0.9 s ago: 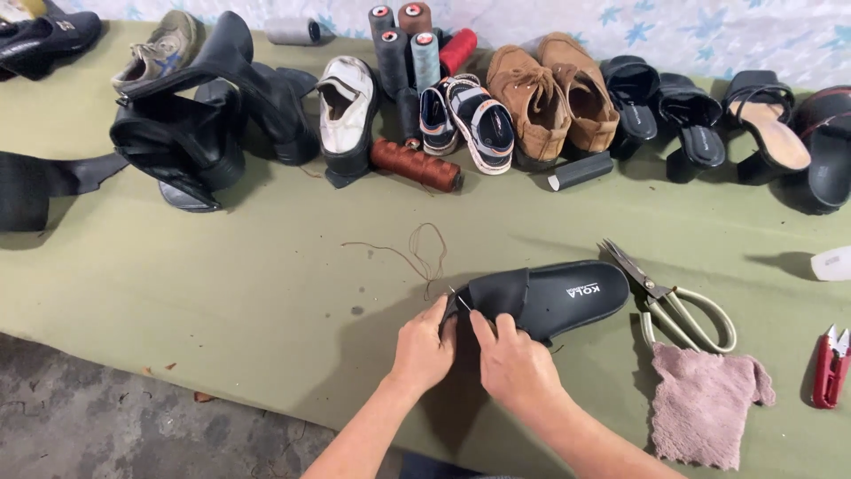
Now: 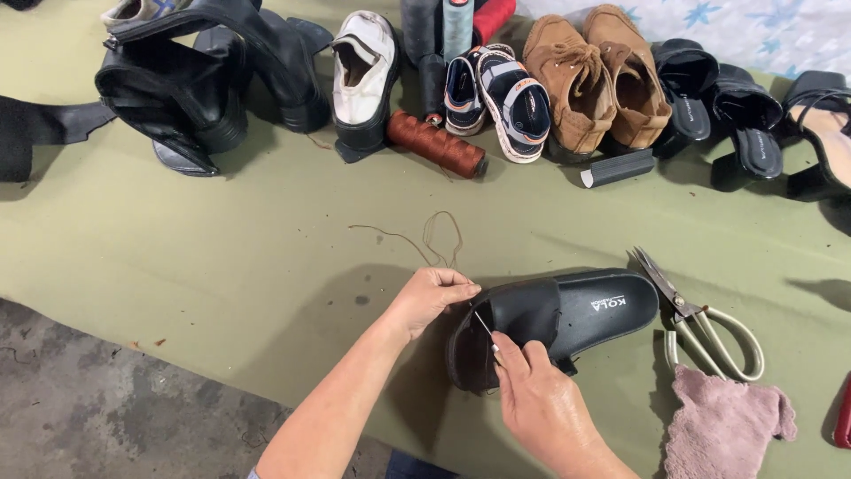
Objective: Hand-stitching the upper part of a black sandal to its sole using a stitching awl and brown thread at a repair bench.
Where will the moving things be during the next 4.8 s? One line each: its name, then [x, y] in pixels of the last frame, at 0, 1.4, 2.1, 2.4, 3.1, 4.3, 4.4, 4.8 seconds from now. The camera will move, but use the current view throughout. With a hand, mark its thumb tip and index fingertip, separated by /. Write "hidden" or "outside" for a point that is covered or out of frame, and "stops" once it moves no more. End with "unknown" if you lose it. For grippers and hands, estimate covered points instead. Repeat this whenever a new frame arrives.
black slide sandal: [551, 321] [552, 324] [559, 329] [563, 335] [570, 345] [569, 327] stops
wooden-handled stitching awl: [497, 350] [503, 348] [498, 347] [502, 343] [516, 354] [521, 367] [522, 368] [521, 357]
left hand: [479, 289]/[471, 293] [471, 324]/[454, 286] [466, 312]/[465, 326] [471, 313]/[469, 310] [480, 315]/[480, 313] [483, 326]/[482, 309] [482, 323]/[483, 312] [486, 319]/[482, 315]
right hand: [502, 369]/[499, 336] [508, 354]/[495, 341] [506, 369]/[501, 335] [528, 397]/[507, 340] [517, 378]/[512, 351] [528, 394]/[525, 357] [526, 391]/[524, 355] [525, 376]/[519, 344]

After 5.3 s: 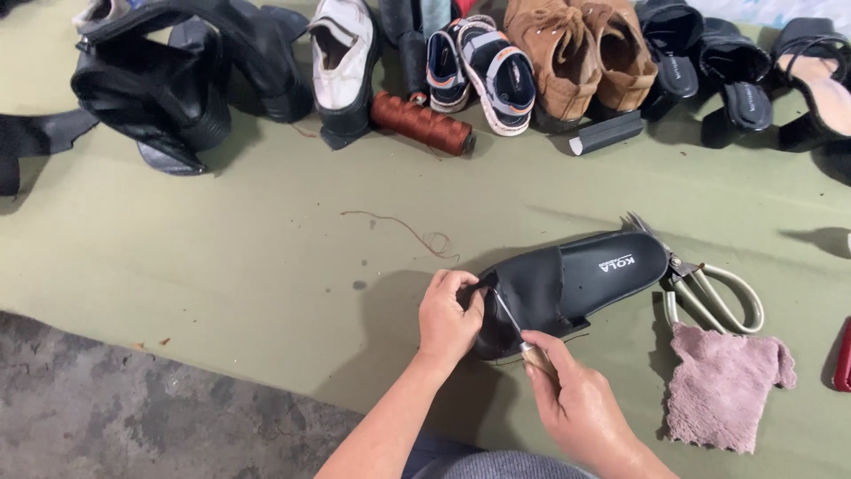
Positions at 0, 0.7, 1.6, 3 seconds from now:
wooden-handled stitching awl: [531, 353] [532, 343] [529, 343] [614, 259]
loose brown thread: [429, 245] [430, 243] [430, 242] [403, 236]
right hand: [534, 371]/[524, 341] [536, 359]/[526, 332] [535, 356]/[522, 328] [488, 383]/[502, 346]

